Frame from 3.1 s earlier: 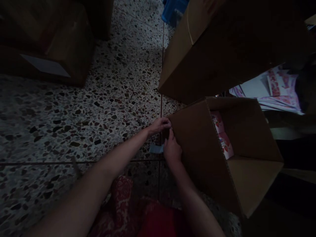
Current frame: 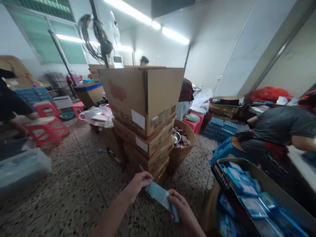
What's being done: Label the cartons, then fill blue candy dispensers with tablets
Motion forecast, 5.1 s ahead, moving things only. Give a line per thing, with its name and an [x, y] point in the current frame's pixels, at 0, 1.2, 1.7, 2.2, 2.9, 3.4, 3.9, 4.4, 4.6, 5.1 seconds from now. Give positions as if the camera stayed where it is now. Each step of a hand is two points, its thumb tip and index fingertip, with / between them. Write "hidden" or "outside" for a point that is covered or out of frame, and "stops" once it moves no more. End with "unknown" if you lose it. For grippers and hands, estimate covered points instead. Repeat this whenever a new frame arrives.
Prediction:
light blue label backing strip: [160, 196] [174, 142] [176, 141] [176, 142] [192, 161] [178, 161] [166, 144] [163, 144] stops
small white number label: hidden hidden hidden hidden hidden [169, 151] [162, 143] [159, 140] stops
left hand: [154, 178]/[152, 178] [175, 144]/[176, 145] [178, 145]/[179, 147] [175, 148]/[176, 150] [179, 153]/[175, 148] [167, 152]/[167, 154] [160, 144]/[161, 145] [157, 142]/[158, 144] [157, 142]/[157, 143] [157, 141]/[155, 146]
right hand: [166, 191]/[167, 196] [178, 142]/[178, 146] [181, 143]/[181, 147] [179, 146]/[179, 148] [183, 146]/[176, 149] [176, 148]/[172, 150] [163, 141]/[162, 144] [161, 138]/[160, 141] [160, 139]/[159, 141] [160, 136]/[162, 141]

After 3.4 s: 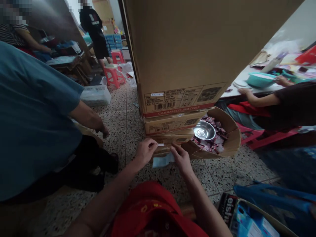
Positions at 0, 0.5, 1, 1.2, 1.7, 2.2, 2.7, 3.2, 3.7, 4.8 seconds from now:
light blue label backing strip: [163, 160] [164, 135] [161, 133] [161, 133] [163, 132] [164, 133] [160, 157] [162, 155] [160, 155] [159, 163]
small white number label: [160, 145] [159, 131] [158, 126] stops
left hand: [157, 143]/[158, 145] [156, 131]/[157, 133] [155, 127]/[156, 129] [155, 127]/[156, 128] [157, 126]/[153, 129] [152, 126]/[142, 123] [164, 146]/[164, 149] [155, 145]/[157, 146] [158, 155]/[159, 156] [153, 151]/[153, 149]
right hand: [170, 147]/[168, 145] [161, 131]/[160, 132] [162, 126]/[161, 128] [161, 126]/[160, 127] [164, 123]/[165, 129] [165, 125]/[167, 130] [173, 137]/[166, 143] [164, 152]/[164, 153] [159, 154]/[161, 157] [165, 151]/[158, 154]

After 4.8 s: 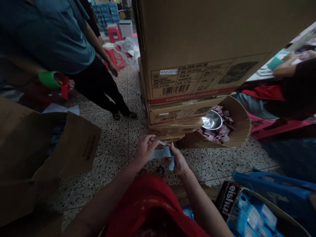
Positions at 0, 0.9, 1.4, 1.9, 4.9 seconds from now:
light blue label backing strip: [164, 154] [160, 136] [160, 136] [160, 136] [176, 144]
small white number label: [161, 142] [159, 131] [159, 131] [159, 130] hidden
left hand: [158, 142]/[158, 139] [157, 131]/[157, 132] [157, 131]/[157, 132] [157, 130]/[158, 132] [178, 142]/[184, 134]
right hand: [171, 142]/[163, 144] [161, 130]/[160, 132] [161, 130]/[161, 132] [161, 128]/[163, 133] [192, 138]/[179, 142]

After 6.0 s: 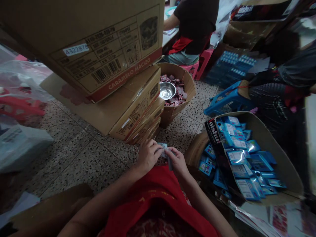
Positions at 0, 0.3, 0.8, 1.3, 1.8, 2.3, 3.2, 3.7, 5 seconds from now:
light blue label backing strip: [164, 150] [160, 145] [155, 165] [157, 158] [160, 149] [149, 142] [148, 144] stops
small white number label: hidden hidden hidden hidden [147, 144] [142, 140] [142, 136] stops
left hand: [162, 148]/[162, 148] [158, 150]/[159, 153] [154, 151]/[156, 148] [153, 148]/[154, 151] [145, 146]/[146, 148] [142, 143]/[142, 142] [142, 141]/[143, 140] [142, 141]/[143, 140] [140, 142]/[137, 145]
right hand: [165, 149]/[165, 151] [159, 151]/[160, 153] [157, 151]/[153, 148] [158, 148]/[154, 148] [156, 143]/[155, 142] [146, 139]/[146, 138] [144, 138]/[146, 138] stops

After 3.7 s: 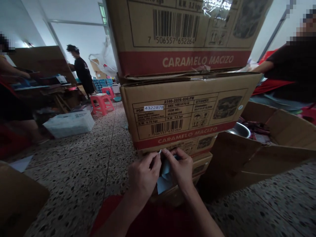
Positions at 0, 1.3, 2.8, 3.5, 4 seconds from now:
light blue label backing strip: [165, 178] [164, 179] [173, 205] [180, 230] [171, 214]
small white number label: hidden hidden hidden [173, 200] [166, 192]
left hand: [157, 154]/[160, 156] [151, 153]/[143, 158] [168, 200]/[170, 202] [171, 213]/[172, 204] [162, 195]/[164, 197]
right hand: [164, 149]/[169, 158] [164, 149]/[169, 159] [172, 202]/[170, 208] [183, 207]/[174, 198] [178, 199]/[178, 191]

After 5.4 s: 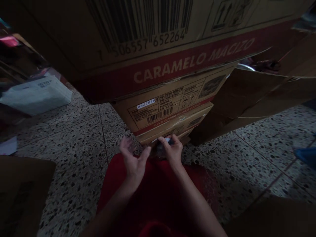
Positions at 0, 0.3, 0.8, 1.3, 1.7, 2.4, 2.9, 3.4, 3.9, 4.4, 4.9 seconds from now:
light blue label backing strip: [163, 146] [163, 149] [173, 171] [172, 166] [170, 166] [166, 164] [168, 172] [171, 170] [169, 165] [166, 159] [166, 157]
small white number label: hidden hidden hidden hidden hidden hidden hidden [166, 167] [161, 158] [160, 152] [161, 153]
left hand: [147, 145]/[126, 135] [154, 138]/[134, 130] [169, 161]/[173, 154] [168, 158]/[167, 160] [165, 157]/[166, 158] [163, 165]/[164, 168] [163, 169]/[166, 165] [165, 166]/[164, 169] [158, 160]/[159, 160] [158, 155]/[159, 155] unknown
right hand: [160, 136]/[165, 141] [160, 136]/[165, 141] [178, 154]/[176, 162] [176, 158]/[176, 162] [173, 162]/[172, 163] [169, 164]/[168, 169] [169, 166]/[165, 171] [174, 165]/[168, 170] [167, 158]/[168, 159] [164, 152]/[164, 153] [164, 149]/[164, 151]

